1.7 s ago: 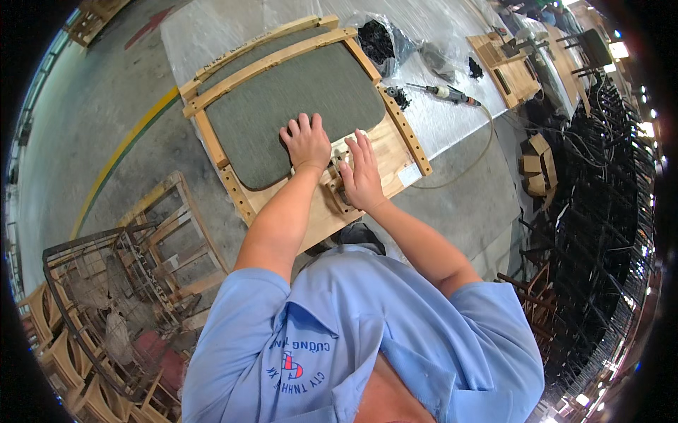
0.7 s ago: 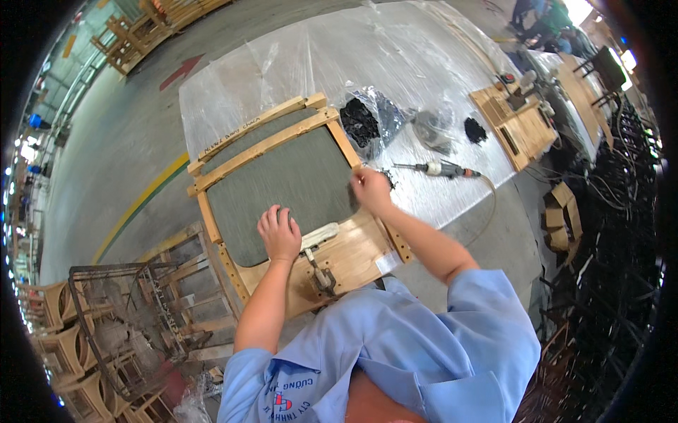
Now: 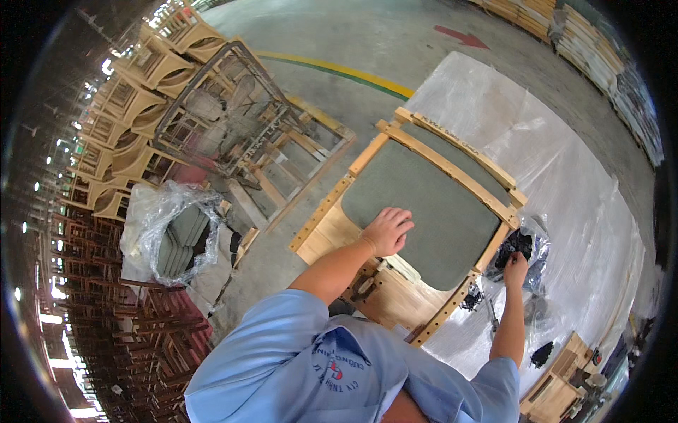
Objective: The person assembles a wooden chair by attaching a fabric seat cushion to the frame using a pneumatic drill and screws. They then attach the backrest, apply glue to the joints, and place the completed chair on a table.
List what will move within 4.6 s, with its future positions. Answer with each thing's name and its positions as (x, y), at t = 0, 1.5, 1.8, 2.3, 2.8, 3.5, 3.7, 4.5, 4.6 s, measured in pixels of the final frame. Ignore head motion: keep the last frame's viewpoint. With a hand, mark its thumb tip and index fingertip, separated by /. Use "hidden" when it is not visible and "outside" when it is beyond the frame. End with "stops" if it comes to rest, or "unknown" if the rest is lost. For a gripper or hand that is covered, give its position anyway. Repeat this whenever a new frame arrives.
pneumatic screwdriver with hose: (495, 326) (495, 326) (495, 326) (499, 344) (498, 346) outside outside (513, 391) (514, 381)
small black screw: hidden hidden hidden hidden hidden hidden (430, 304) (442, 285) (439, 284)
left hand: (401, 236)/(409, 225) (393, 229)/(402, 218) (398, 223)/(401, 217) (463, 301)/(468, 301) (467, 300)/(468, 297) (440, 291)/(443, 291) (424, 300)/(428, 300) (435, 285)/(439, 287) (436, 283)/(440, 285)
right hand: (511, 258)/(513, 256) (452, 230)/(459, 221) (483, 312)/(477, 309) (506, 331)/(486, 329) (502, 335)/(493, 327) outside outside (502, 374)/(514, 362) (502, 365)/(512, 353)

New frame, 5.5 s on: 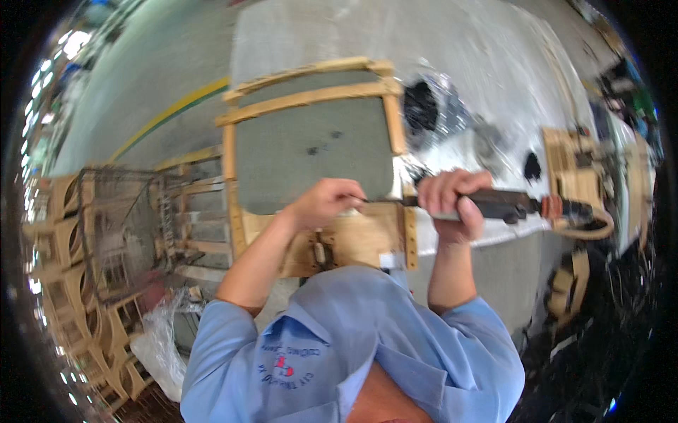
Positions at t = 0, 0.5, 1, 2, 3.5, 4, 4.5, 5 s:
pneumatic screwdriver with hose: (493, 204) (362, 157) (264, 226) (468, 213) (450, 151) (422, 101) (401, 91) (388, 92)
small black bracket: (336, 134) (336, 134) (336, 134) (336, 134) (359, 102) stops
small black screw: (366, 200) hidden hidden (385, 170) (381, 129) (363, 91) (351, 91) hidden
left hand: (361, 206)/(363, 208) (313, 206)/(312, 203) (287, 239)/(284, 233) (339, 144)/(331, 140) (357, 103)/(356, 89) stops
right hand: (465, 207)/(466, 189) (361, 144)/(345, 133) (279, 208)/(241, 192) (442, 204)/(451, 189) (423, 159)/(432, 148) (397, 101)/(407, 92) (380, 89)/(387, 82) (365, 92)/(375, 80)

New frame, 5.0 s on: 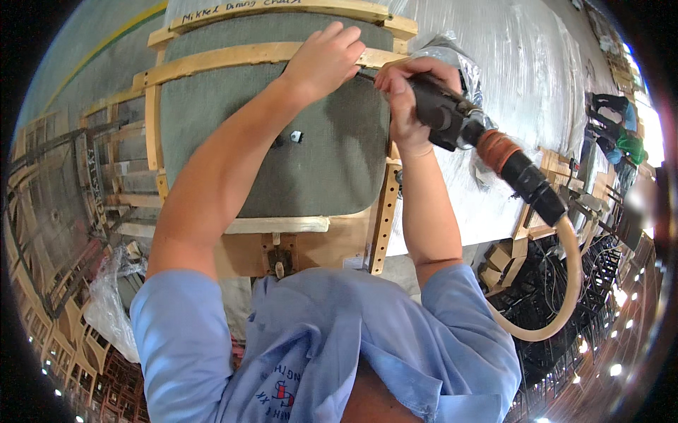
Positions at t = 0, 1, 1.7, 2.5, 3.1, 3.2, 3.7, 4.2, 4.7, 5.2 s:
pneumatic screwdriver with hose: (440, 111) (444, 99) (436, 96) (487, 181) (515, 300) (514, 301) (515, 294) (513, 297) (473, 323) (455, 366)
small black screw: hidden hidden hidden hidden hidden hidden hidden hidden (281, 151) (306, 198)
left hand: (354, 70)/(359, 52) (359, 60)/(357, 57) (358, 61)/(356, 58) (362, 163)/(363, 154) (404, 185)/(404, 186) (405, 184)/(405, 184) (417, 185)/(411, 181) (405, 165)/(400, 163) (278, 147)/(270, 155) (286, 181)/(298, 191)
right hand: (388, 80)/(411, 65) (389, 73)/(403, 56) (378, 68)/(393, 56) (436, 128)/(457, 111) (512, 279)/(520, 268) (511, 279)/(520, 269) (508, 273)/(519, 262) (507, 278)/(515, 264) (446, 314)/(454, 286) (417, 362)/(431, 337)

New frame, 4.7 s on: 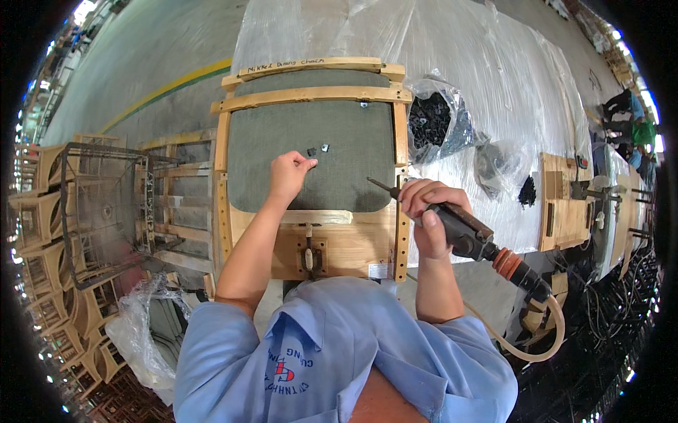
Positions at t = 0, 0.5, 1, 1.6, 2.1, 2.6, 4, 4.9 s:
pneumatic screwdriver with hose: (461, 233) (441, 247) (445, 237) (448, 214) (416, 174) (413, 167) (404, 162) (337, 92)
small black bracket: (311, 151) (311, 151) (311, 151) (321, 128) (317, 126) (306, 105) (309, 105) (314, 107)
small black screw: (316, 164) (329, 175) (351, 155) (353, 144) (334, 125) (333, 123) (319, 126) (282, 99)
left hand: (314, 160)/(308, 167) (315, 161)/(323, 170) (335, 156)/(336, 160) (315, 124)/(313, 123) (316, 125)/(311, 120) (307, 103)/(303, 102) (307, 104)/(308, 90) (310, 106)/(307, 96)
right hand: (427, 216)/(431, 197) (400, 238)/(405, 209) (410, 220)/(418, 198) (414, 195)/(421, 179) (384, 165)/(393, 149) (383, 160)/(391, 146) (373, 157)/(378, 141) (308, 92)/(313, 79)

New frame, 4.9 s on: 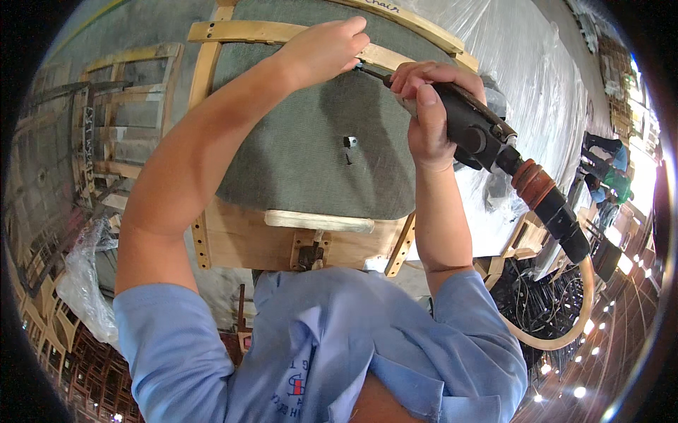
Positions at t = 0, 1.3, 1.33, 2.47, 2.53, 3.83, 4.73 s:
pneumatic screwdriver with hose: (471, 125) (445, 104) (446, 104) (437, 95) (439, 96) (493, 285) (501, 325)
small black screw: (349, 159) (349, 159) (349, 159) (349, 159) (349, 159) hidden (378, 178)
left hand: (352, 62)/(355, 47) (360, 52)/(356, 49) (360, 52)/(356, 50) (353, 61)/(351, 47) (348, 81)/(345, 65) (341, 157)/(331, 159) (371, 167)/(377, 176)
right hand: (417, 85)/(435, 70) (382, 78)/(401, 56) (383, 78)/(401, 57) (378, 67)/(396, 49) (378, 67)/(395, 50) (470, 270)/(479, 246) (483, 320)/(495, 295)

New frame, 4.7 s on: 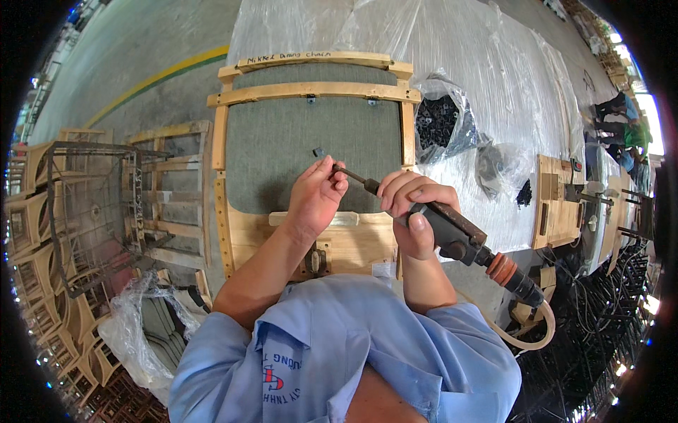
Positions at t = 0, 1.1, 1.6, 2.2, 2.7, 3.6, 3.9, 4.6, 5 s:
pneumatic screwdriver with hose: (450, 231) (452, 234) (347, 208) (286, 177) (280, 158) (263, 106) (256, 99) (251, 103) (237, 100)
small black bracket: (318, 152) (317, 157) (280, 147) (265, 123) (253, 105) (257, 107) (256, 106) hidden hidden
small black screw: (337, 167) (361, 161) (273, 137) (235, 126) (235, 117) (220, 99) (218, 101) hidden hidden
left hand: (325, 157)/(332, 163) (318, 161)/(319, 155) (284, 148)/(279, 148) (272, 141)/(269, 139) (257, 105)/(249, 102) (258, 105)/(252, 97) (255, 103)/(251, 97) (258, 101)/(257, 93) (252, 90)/(252, 90)
right hand: (415, 222)/(418, 195) (416, 212)/(424, 194) (317, 187)/(329, 170) (266, 165)/(277, 149) (263, 150)/(276, 134) (243, 103)/(246, 90) (236, 97)/(239, 87) (231, 104)/(232, 92) (224, 102)/(228, 87)

